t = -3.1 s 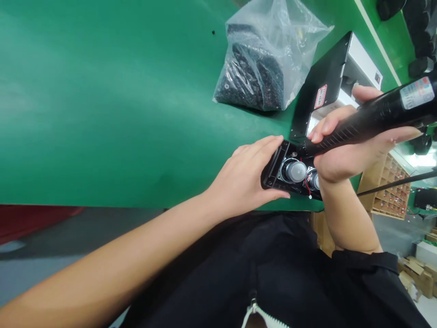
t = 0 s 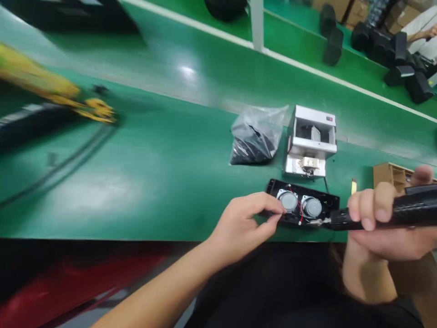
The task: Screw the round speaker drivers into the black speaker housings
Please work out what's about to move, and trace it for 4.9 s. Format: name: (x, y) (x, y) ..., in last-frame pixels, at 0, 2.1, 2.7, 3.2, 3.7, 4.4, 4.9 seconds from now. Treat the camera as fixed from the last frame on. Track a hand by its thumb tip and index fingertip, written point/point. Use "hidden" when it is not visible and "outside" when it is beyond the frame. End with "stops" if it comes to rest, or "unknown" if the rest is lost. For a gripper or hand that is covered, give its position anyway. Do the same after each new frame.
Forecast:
black electric screwdriver: (389, 211) (318, 195) (292, 175) (287, 178) (302, 168) (349, 168) (335, 185)
left hand: (278, 211)/(286, 216) (261, 223)/(293, 225) (283, 230)/(271, 176) (283, 228)/(275, 179) stops
right hand: outside/(424, 178) (385, 193)/(350, 164) (314, 177)/(295, 156) (310, 178)/(285, 160) (300, 188)/(288, 161) outside/(379, 133) unknown

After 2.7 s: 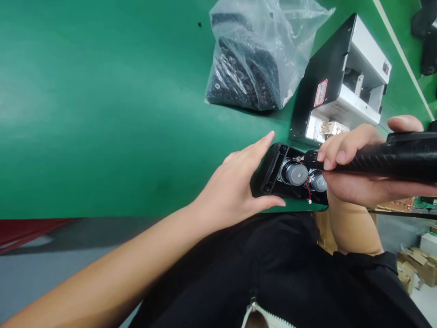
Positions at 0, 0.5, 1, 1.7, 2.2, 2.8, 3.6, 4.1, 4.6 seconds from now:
black electric screwdriver: (379, 160) (372, 164) (389, 150) (435, 163) (428, 187) (415, 228) (375, 204) (371, 204) (367, 206)
left hand: (287, 204)/(273, 134) (288, 202)/(277, 138) (290, 199)/(280, 139) (286, 201)/(279, 139) (286, 200)/(281, 141) (284, 195)/(285, 141) (288, 197)/(289, 142) stops
right hand: outside/(397, 129) outside/(384, 133) (408, 191)/(335, 124) outside unknown

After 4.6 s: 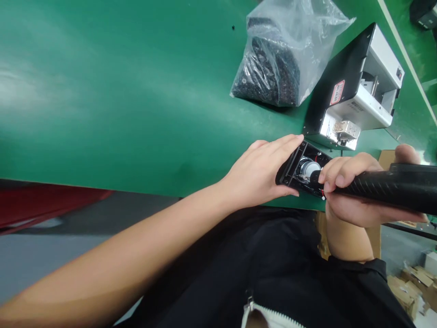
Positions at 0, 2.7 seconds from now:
black electric screwdriver: (382, 187) (403, 212)
black speaker housing: (309, 170) outside
right hand: outside/(408, 150) outside/(418, 184)

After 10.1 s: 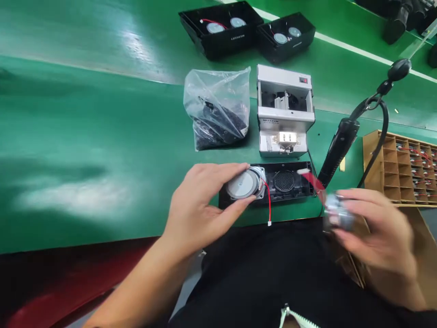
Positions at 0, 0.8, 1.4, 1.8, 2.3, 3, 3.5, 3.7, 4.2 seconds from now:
black electric screwdriver: (339, 149) (339, 149) (339, 149) (339, 149) (342, 141) (366, 163) (318, 106) (303, 91) (303, 78)
round silver speaker driver: (244, 184) (254, 183) (255, 185) (254, 185) (256, 184) (256, 186) (250, 178) (255, 182) (254, 182)
round silver speaker driver: (339, 212) (285, 182) (283, 183) (284, 180) (284, 180) (284, 180) (284, 178) (288, 180) (287, 180)
left hand: (249, 189)/(248, 168) (248, 189)/(259, 181) (247, 190)/(255, 184) (245, 188)/(258, 180) (248, 188)/(259, 182) (247, 189)/(257, 182) (281, 192)/(286, 184) (295, 202)/(288, 185) (285, 197)/(288, 184)
right hand: (340, 225)/(341, 208) (292, 188)/(282, 187) (289, 188)/(279, 186) (316, 170)/(326, 143) (339, 154)/(334, 144) (407, 138)/(375, 124) (386, 82)/(331, 65) (332, 121)/(289, 79) (330, 96)/(304, 44)

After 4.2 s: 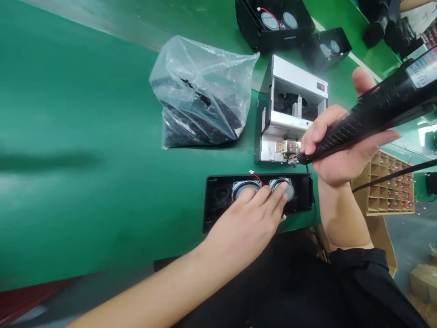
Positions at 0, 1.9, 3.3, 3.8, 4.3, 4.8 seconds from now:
black electric screwdriver: (372, 114) hidden (370, 126) (366, 203) (358, 201) (360, 234)
black speaker housing: (258, 200) (254, 199) (258, 198) (251, 195) (249, 195) (253, 195)
left hand: (282, 211)/(285, 195) (273, 195)/(280, 193) (278, 200)/(283, 195) (268, 212)/(279, 202) (274, 211)/(280, 203) (272, 214)/(280, 205)

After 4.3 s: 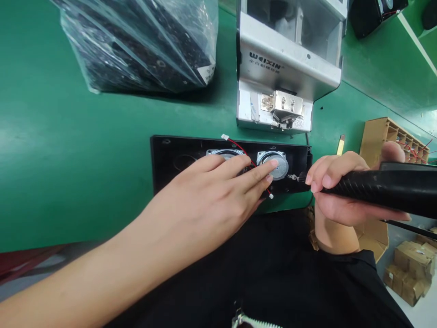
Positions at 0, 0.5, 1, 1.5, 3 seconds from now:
black electric screwdriver: (379, 187) (382, 240) (407, 210) hidden hidden
black speaker housing: (231, 169) (236, 170) (240, 171) (245, 173) (240, 171)
round silver speaker driver: (224, 159) (226, 161) (227, 162) (228, 165) (231, 167)
left hand: (261, 190)/(270, 181) (258, 193)/(270, 183) (256, 193)/(269, 183) (258, 193)/(270, 184) (259, 199)/(270, 187)
right hand: (419, 216)/(366, 146) (350, 261)/(358, 208) outside/(413, 168) unknown

